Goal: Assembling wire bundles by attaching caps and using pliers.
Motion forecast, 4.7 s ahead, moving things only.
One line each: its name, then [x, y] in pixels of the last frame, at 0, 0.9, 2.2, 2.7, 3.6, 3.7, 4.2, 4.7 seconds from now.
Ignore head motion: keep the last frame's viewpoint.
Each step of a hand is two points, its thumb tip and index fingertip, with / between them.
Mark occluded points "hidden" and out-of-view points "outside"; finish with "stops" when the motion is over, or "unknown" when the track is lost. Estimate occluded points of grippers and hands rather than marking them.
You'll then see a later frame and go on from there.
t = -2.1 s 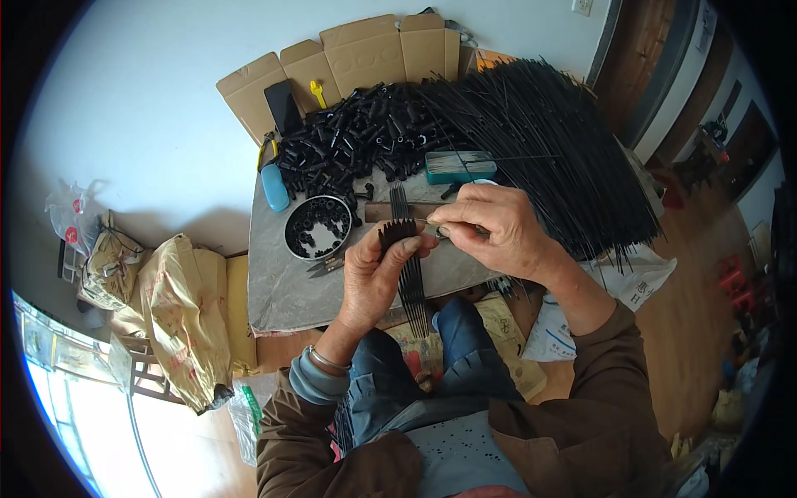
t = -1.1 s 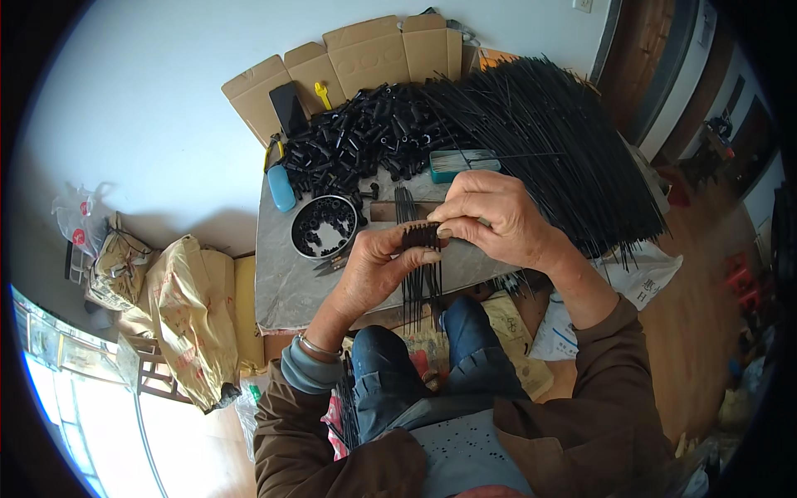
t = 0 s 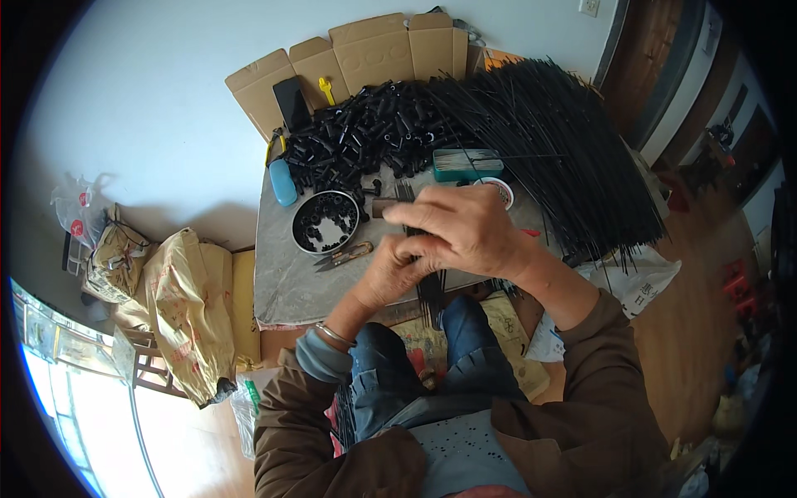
bundle of black umbrella ribs: [427, 274] [431, 255] hidden hidden hidden [440, 263] [441, 258] hidden
left hand: [446, 264]/[447, 247] [444, 303]/[426, 245] unknown
right hand: [403, 240]/[410, 218] [458, 159]/[461, 157] [438, 190]/[434, 187] [430, 184]/[427, 182] [443, 185]/[441, 182] [439, 185]/[436, 183] [445, 186]/[443, 184] [437, 187]/[437, 185]

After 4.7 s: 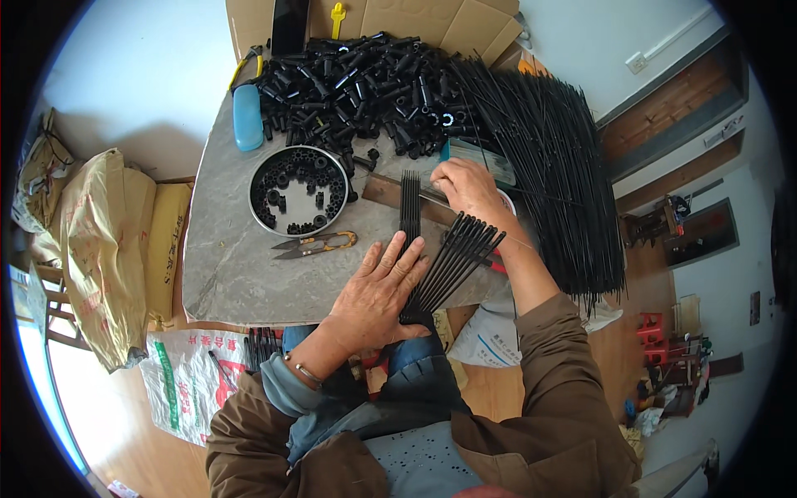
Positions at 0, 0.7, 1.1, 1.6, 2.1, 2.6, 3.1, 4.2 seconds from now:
bundle of black umbrella ribs: hidden hidden [434, 284] [426, 279] [424, 278] [423, 279] hidden [412, 277]
thin metal wire: hidden hidden [470, 247] [455, 256] [444, 258] [444, 261] hidden [430, 241]
thin metal wire: [431, 190] [430, 193] [430, 194] [423, 194] [424, 193] [423, 193] [417, 192] [415, 191]
right hand: [439, 181]/[439, 178] [482, 147]/[483, 145] [451, 192]/[447, 192] [449, 194]/[444, 191] [446, 191]/[442, 190] [441, 189]/[435, 188] [437, 185]/[431, 187] [432, 184]/[426, 184]

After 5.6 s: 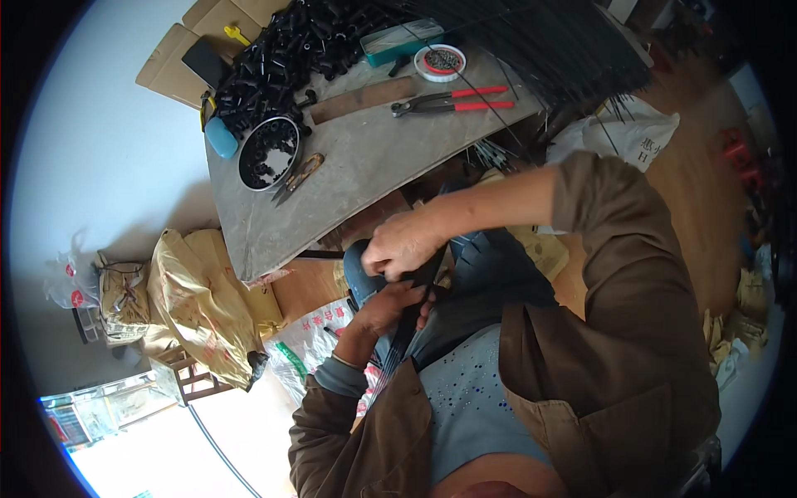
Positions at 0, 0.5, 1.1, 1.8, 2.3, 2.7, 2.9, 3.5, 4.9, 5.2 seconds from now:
bundle of black umbrella ribs: [411, 311] [376, 121] [401, 231] [429, 269] [429, 265] [431, 270] [431, 271] [436, 236] [417, 268] [417, 270]
thin metal wire: hidden hidden hidden [398, 207] [412, 209] [422, 217] [424, 212] [425, 190] [388, 215] [390, 214]
left hand: [425, 290]/[433, 294] [393, 153]/[409, 155] [406, 236]/[414, 219] [408, 220]/[419, 214] [408, 225]/[410, 203] [413, 238]/[415, 216] [409, 235]/[415, 210] [349, 63]/[341, 64] [352, 227]/[355, 212] [358, 219]/[361, 205]
right hand: [396, 280]/[384, 269] [402, 257]/[395, 245] [448, 314]/[455, 314] [475, 127]/[392, 115] [430, 197]/[430, 203] [443, 263]/[433, 259] [411, 256]/[396, 257] [418, 222]/[404, 227] [393, 240]/[388, 251] [394, 240]/[389, 250]

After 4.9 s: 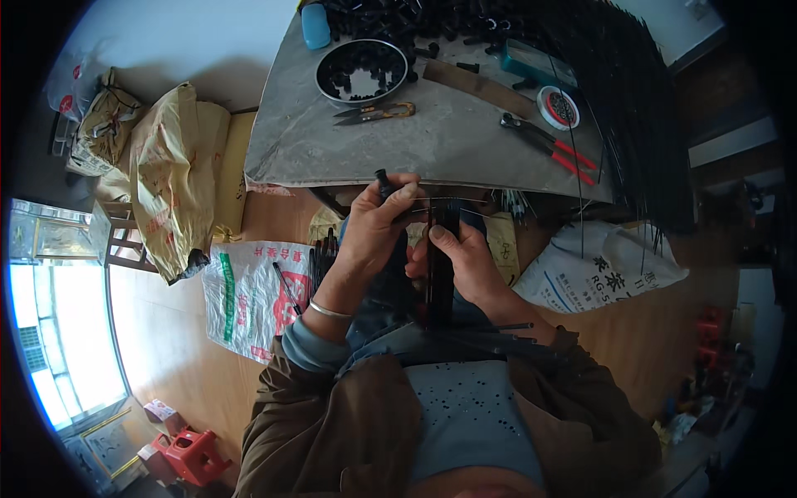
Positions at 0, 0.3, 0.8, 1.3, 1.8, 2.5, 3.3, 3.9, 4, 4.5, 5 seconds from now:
bundle of black umbrella ribs: [442, 264] [442, 266] [445, 264] [446, 264] [443, 265] [451, 262] [443, 272] [446, 282] [449, 283] stops
thin metal wire: [445, 199] [449, 199] [453, 198] [454, 198] [454, 199] [447, 200] [427, 205] [423, 213] [428, 212] [438, 223] [446, 217]
black plastic tubular cap: [385, 186] [395, 177] [398, 174] [395, 173] [398, 173] [423, 189] [418, 193] [420, 203] [422, 201] [441, 216] [440, 209]
black plastic tubular cap: hidden hidden hidden hidden hidden [390, 200] [385, 204] [392, 209] [395, 208] [411, 221] [403, 218]
left hand: [404, 189]/[413, 177] [416, 185]/[424, 174] [423, 182]/[425, 171] [421, 180]/[424, 172] [424, 184]/[428, 176] [421, 211]/[424, 197] [416, 216]/[419, 197] [420, 223]/[424, 205] [420, 219]/[422, 205] [434, 233]/[436, 223] [434, 222]/[439, 219]
right hand: [437, 225]/[421, 232] [439, 226]/[424, 233] [441, 226]/[431, 233] [443, 225]/[428, 232] [435, 229]/[425, 230] [436, 231]/[427, 232] [421, 238]/[413, 249] [429, 245]/[421, 261] [439, 244]/[423, 257] [445, 254]/[429, 266] [438, 241]/[440, 209]

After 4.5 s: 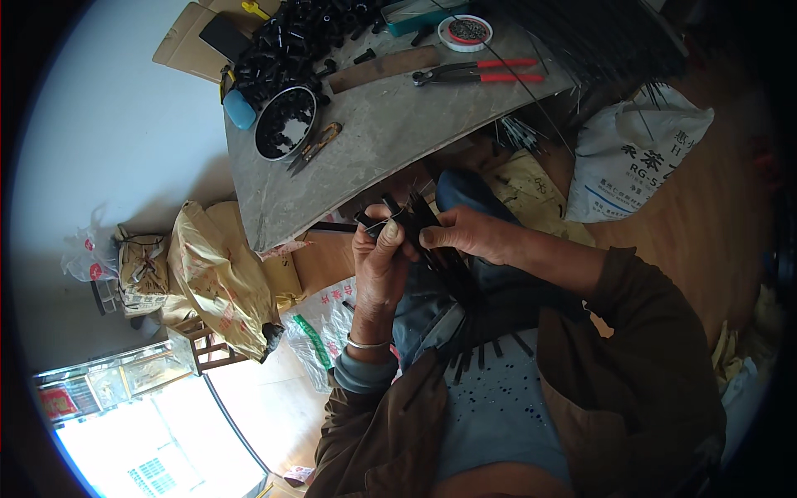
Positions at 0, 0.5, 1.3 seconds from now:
black plastic tubular cap: [369, 224] [367, 224] [335, 207]
left hand: [392, 224]/[394, 213] [393, 213]/[399, 207] [353, 192]/[361, 186]
right hand: [418, 235]/[422, 250] [405, 227]/[397, 198] [404, 218]/[400, 209]

